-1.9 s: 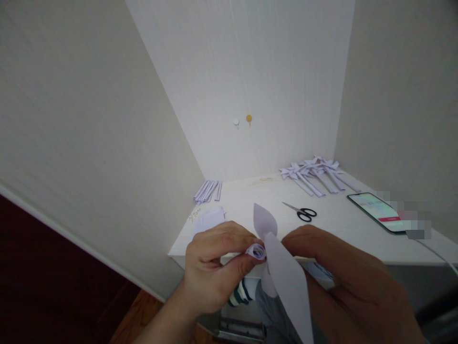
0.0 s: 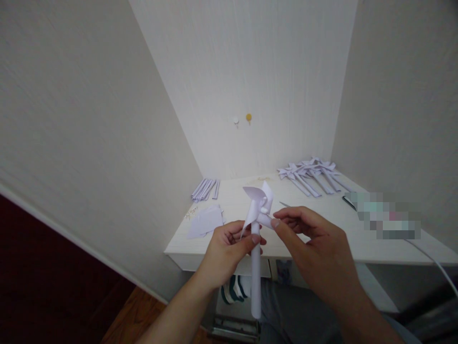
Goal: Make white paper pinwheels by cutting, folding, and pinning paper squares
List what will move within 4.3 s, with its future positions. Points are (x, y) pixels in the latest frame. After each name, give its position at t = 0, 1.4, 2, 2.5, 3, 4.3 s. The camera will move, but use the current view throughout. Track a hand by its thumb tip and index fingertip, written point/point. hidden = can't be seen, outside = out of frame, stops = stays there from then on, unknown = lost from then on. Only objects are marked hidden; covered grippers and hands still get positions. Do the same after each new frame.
white paper pinwheel: (256, 234) (271, 190) (341, 156) (335, 164) (329, 172) hidden
left hand: (264, 237)/(262, 239) (269, 199)/(268, 199) (270, 207)/(270, 204) (269, 209)/(269, 205) (269, 209)/(269, 205) (211, 230)/(212, 227)
right hand: (273, 219)/(272, 220) (284, 223)/(282, 229) (344, 182)/(350, 180) unknown

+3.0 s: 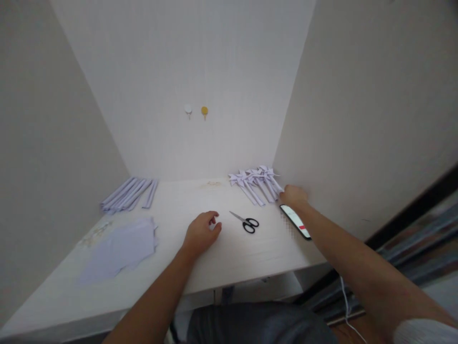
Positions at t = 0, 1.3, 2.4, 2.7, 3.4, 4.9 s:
white paper square: (131, 244) (131, 244) (131, 244) (133, 245) (128, 245) outside
left hand: (219, 222)/(220, 216) (131, 264)/(132, 258) (134, 263)/(134, 258) (135, 262)/(132, 261) (132, 254)/(136, 253) outside
right hand: (279, 191)/(282, 186) (226, 226)/(227, 222) (227, 228)/(227, 223) (227, 229)/(228, 224) (227, 229)/(227, 225) (216, 333)/(228, 337)

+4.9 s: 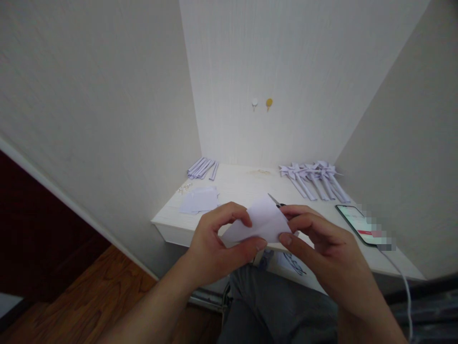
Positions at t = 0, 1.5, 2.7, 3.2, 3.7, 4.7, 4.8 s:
white paper square: (259, 223) (283, 257) (284, 251) (282, 243) (275, 224) (265, 220) (266, 220)
left hand: (260, 241)/(248, 230) (275, 238)/(272, 245) (273, 233)/(268, 246) (268, 231)/(262, 243) (261, 216)/(258, 229) (255, 213)/(248, 226) (258, 216)/(251, 228)
right hand: (280, 234)/(286, 239) (296, 240)/(308, 227) (298, 234)/(292, 234) (308, 222)/(301, 240) (269, 231)/(262, 234) (266, 225)/(261, 229) (270, 222)/(265, 227)

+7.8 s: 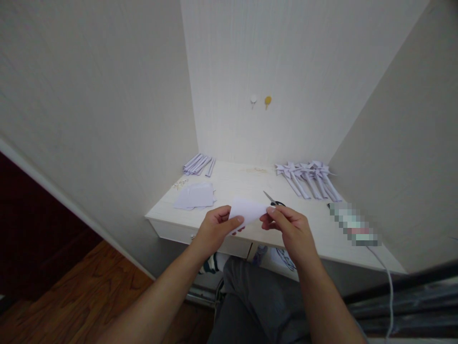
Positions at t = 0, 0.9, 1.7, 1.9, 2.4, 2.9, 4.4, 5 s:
white paper square: (246, 211) (245, 199) (227, 214) (222, 229) (210, 298) (241, 170) (236, 103) (236, 107)
black-handled scissors: (273, 202) (273, 202) (273, 202) (273, 202) (273, 202) (273, 202) (277, 141) (269, 134)
left hand: (245, 217)/(241, 219) (244, 208)/(243, 215) (236, 225)/(230, 235) (229, 243)/(225, 256) (160, 299)/(179, 301) (252, 183)/(243, 196) (249, 111)/(248, 115) (252, 112)/(250, 117)
right hand: (266, 208)/(262, 218) (255, 212)/(257, 219) (234, 239)/(241, 240) (232, 268)/(244, 267) outside (250, 190)/(250, 203) (268, 140)/(272, 149) (260, 131)/(263, 139)

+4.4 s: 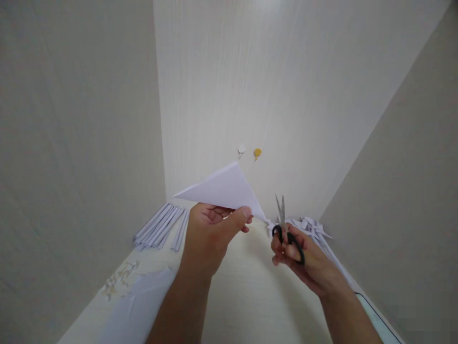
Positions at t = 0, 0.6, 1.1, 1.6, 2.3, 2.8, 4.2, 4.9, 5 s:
white paper square: (226, 188) (226, 190) (229, 190) (226, 190) (227, 191) (226, 188) (234, 192) (247, 200) (251, 202)
black-handled scissors: (284, 232) (278, 230) (281, 242) (281, 241) (281, 241) (281, 243) (281, 237) (251, 245) (244, 256)
left hand: (252, 209)/(248, 212) (253, 203)/(249, 208) (255, 207)/(246, 208) (256, 203)/(246, 205) (258, 202)/(249, 207) (256, 202)/(252, 209) (258, 201)/(261, 215) (255, 207)/(244, 231) (258, 213)/(245, 236)
right hand: (279, 247)/(278, 245) (270, 241)/(270, 242) (286, 263)/(279, 258) (286, 261)/(279, 258) (286, 262)/(281, 260) (277, 260)/(286, 262) (274, 248)/(285, 255) (251, 251)/(260, 249) (246, 263)/(253, 261)

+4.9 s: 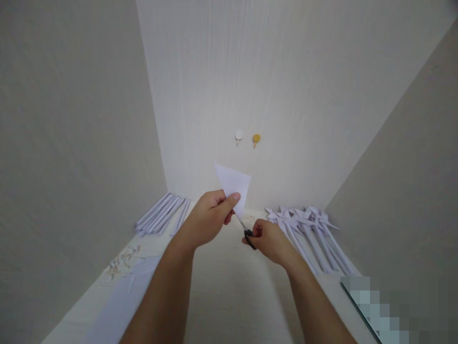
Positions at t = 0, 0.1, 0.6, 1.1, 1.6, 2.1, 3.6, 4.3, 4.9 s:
white paper square: (235, 185) (240, 187) (270, 221) (266, 231) (274, 231) (279, 226) (257, 207) (264, 205) (259, 210)
black-handled scissors: (246, 232) (240, 243) (245, 269) (249, 269) stops
left hand: (243, 193)/(232, 217) (247, 199)/(231, 223) (269, 239)/(245, 252) (268, 244)/(244, 257) (276, 224)/(261, 235) (268, 213)/(258, 224) (239, 186)/(249, 183) (251, 198)/(254, 182) (260, 198)/(251, 198)
right hand: (246, 238)/(255, 236) (241, 249)/(248, 248) (244, 271)/(248, 268) (286, 214)/(275, 216) (272, 208)/(274, 219) (285, 205)/(290, 220) (280, 203)/(281, 221) (286, 200)/(287, 219) (269, 213)/(265, 208)

